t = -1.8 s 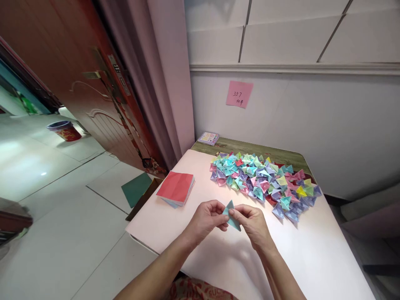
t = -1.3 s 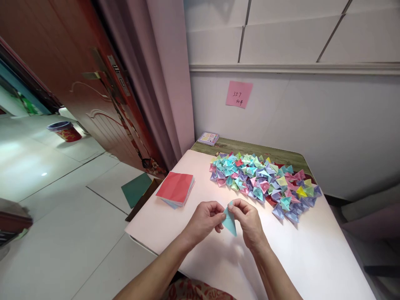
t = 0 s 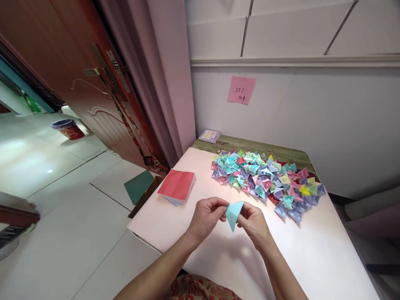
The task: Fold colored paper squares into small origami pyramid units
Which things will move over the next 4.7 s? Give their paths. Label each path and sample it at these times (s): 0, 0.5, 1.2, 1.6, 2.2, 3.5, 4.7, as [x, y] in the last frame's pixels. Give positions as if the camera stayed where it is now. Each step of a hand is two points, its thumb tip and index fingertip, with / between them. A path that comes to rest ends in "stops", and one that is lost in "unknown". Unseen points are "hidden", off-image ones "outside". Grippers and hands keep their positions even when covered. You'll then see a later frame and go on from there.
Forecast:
light blue folded origami paper: [234, 214] [239, 217] [240, 219] [229, 198] [231, 207] [235, 221] [234, 216]
left hand: [228, 207]/[231, 206] [233, 218]/[239, 214] [233, 219]/[236, 217] [225, 202]/[224, 204] [229, 205]/[227, 199] [237, 212]/[232, 217] [230, 214]/[226, 209]
right hand: [231, 212]/[231, 211] [233, 215]/[234, 214] [230, 218]/[235, 219] [239, 207]/[243, 188] [232, 208]/[234, 212] [237, 215]/[236, 218] [238, 214]/[237, 211]

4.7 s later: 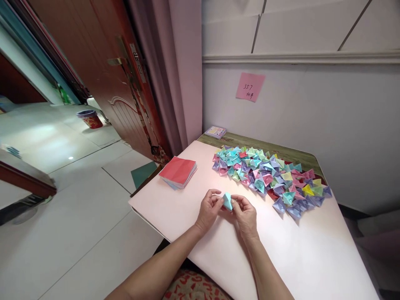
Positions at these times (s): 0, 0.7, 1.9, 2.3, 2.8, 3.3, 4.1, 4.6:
light blue folded origami paper: [227, 202] [221, 204] [221, 210] [223, 205] [223, 204] [222, 207] stops
left hand: [223, 198]/[220, 195] [219, 208]/[221, 202] [220, 204]/[222, 204] [223, 210]/[222, 203] [221, 205]/[222, 205] [221, 201]/[220, 206] [222, 204]/[221, 206] [220, 206]/[221, 208]
right hand: [231, 200]/[231, 199] [223, 207]/[224, 203] [226, 204]/[225, 203] [223, 209]/[224, 200] [224, 206]/[223, 205] [226, 205]/[226, 207] [223, 206]/[222, 210] [223, 207]/[220, 214]

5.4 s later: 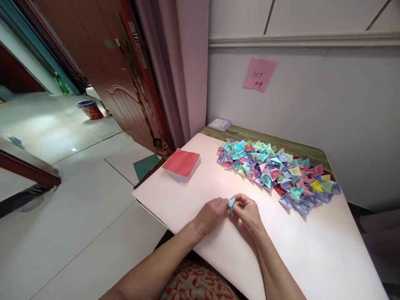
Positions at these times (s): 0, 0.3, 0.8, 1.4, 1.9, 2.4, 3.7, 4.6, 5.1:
light blue folded origami paper: [231, 205] [231, 207] [227, 201] [228, 200] [228, 200] [228, 199] [228, 199] [225, 197] [225, 196]
left hand: [225, 209]/[229, 209] [227, 210]/[227, 212] [233, 206]/[229, 212] [230, 199]/[227, 204] [231, 202]/[231, 207] [232, 202]/[231, 206] [229, 201]/[226, 200] [212, 187]/[210, 192] [221, 197]/[225, 194]
right hand: [231, 205]/[231, 203] [230, 209]/[230, 206] [230, 201]/[230, 205] [230, 201]/[230, 194] [232, 204]/[232, 204] [237, 206]/[231, 206] [230, 202]/[227, 201] [244, 193]/[240, 192] [231, 199]/[228, 192]

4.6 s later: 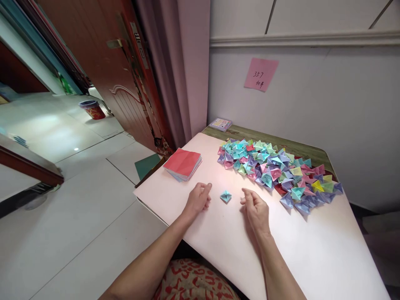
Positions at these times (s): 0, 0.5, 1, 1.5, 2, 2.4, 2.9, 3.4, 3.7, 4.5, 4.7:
left hand: [212, 186]/[210, 191] [221, 196]/[226, 193] [220, 192]/[221, 193] [216, 197]/[225, 199] [218, 204]/[222, 205] [219, 202]/[220, 205] [224, 201]/[225, 203] [221, 200]/[223, 203] stops
right hand: [245, 193]/[241, 191] [232, 198]/[228, 191] [233, 195]/[230, 194] [234, 203]/[228, 200] [231, 205]/[230, 206] [231, 205]/[228, 204] [230, 205]/[226, 203] [233, 203]/[228, 201] [232, 201]/[229, 198] [238, 194]/[238, 192] [239, 194]/[238, 192]

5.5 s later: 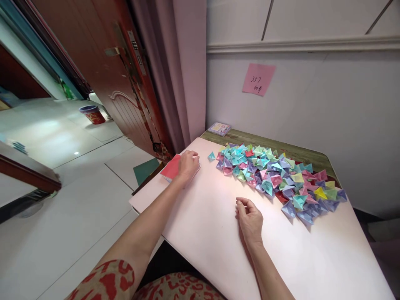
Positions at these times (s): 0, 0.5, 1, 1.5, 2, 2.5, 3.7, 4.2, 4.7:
red paper square: [176, 167] [177, 170] [177, 170] [219, 199] [218, 203] [220, 201] [218, 200] [222, 197] [218, 200]
left hand: [198, 157]/[198, 157] [193, 182]/[189, 175] [186, 176]/[186, 175] [212, 209]/[217, 211] [209, 207]/[209, 191] [209, 203]/[209, 188] [221, 208]/[218, 217] [223, 198]/[222, 196] [225, 201]/[222, 196]
right hand: [238, 202]/[237, 200] [236, 204]/[236, 202] [235, 204]/[235, 203] [240, 209]/[243, 188] [235, 208]/[234, 204] [227, 206]/[235, 197] [232, 203]/[235, 207] [232, 204]/[238, 194] [235, 206]/[236, 194]

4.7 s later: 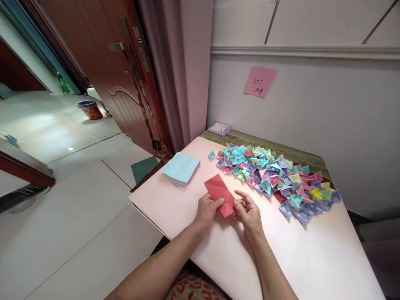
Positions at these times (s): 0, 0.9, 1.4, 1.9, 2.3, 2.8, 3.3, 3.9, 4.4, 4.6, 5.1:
red paper square: [221, 195] [222, 192] [226, 201] [227, 204] [228, 201] [232, 214] [231, 213] [229, 208] stops
left hand: [226, 198]/[222, 193] [229, 199]/[229, 197] [220, 192]/[222, 195] [224, 194]/[223, 202] [229, 203]/[228, 202] [232, 213]/[234, 211] [229, 212]/[232, 212] [228, 208]/[231, 209] [227, 207]/[229, 207] stops
right hand: [235, 203]/[236, 191] [235, 203]/[237, 204] [231, 205]/[231, 208] [230, 206]/[230, 208] [239, 200]/[235, 201] [235, 205]/[230, 207] [235, 204]/[231, 206] stops

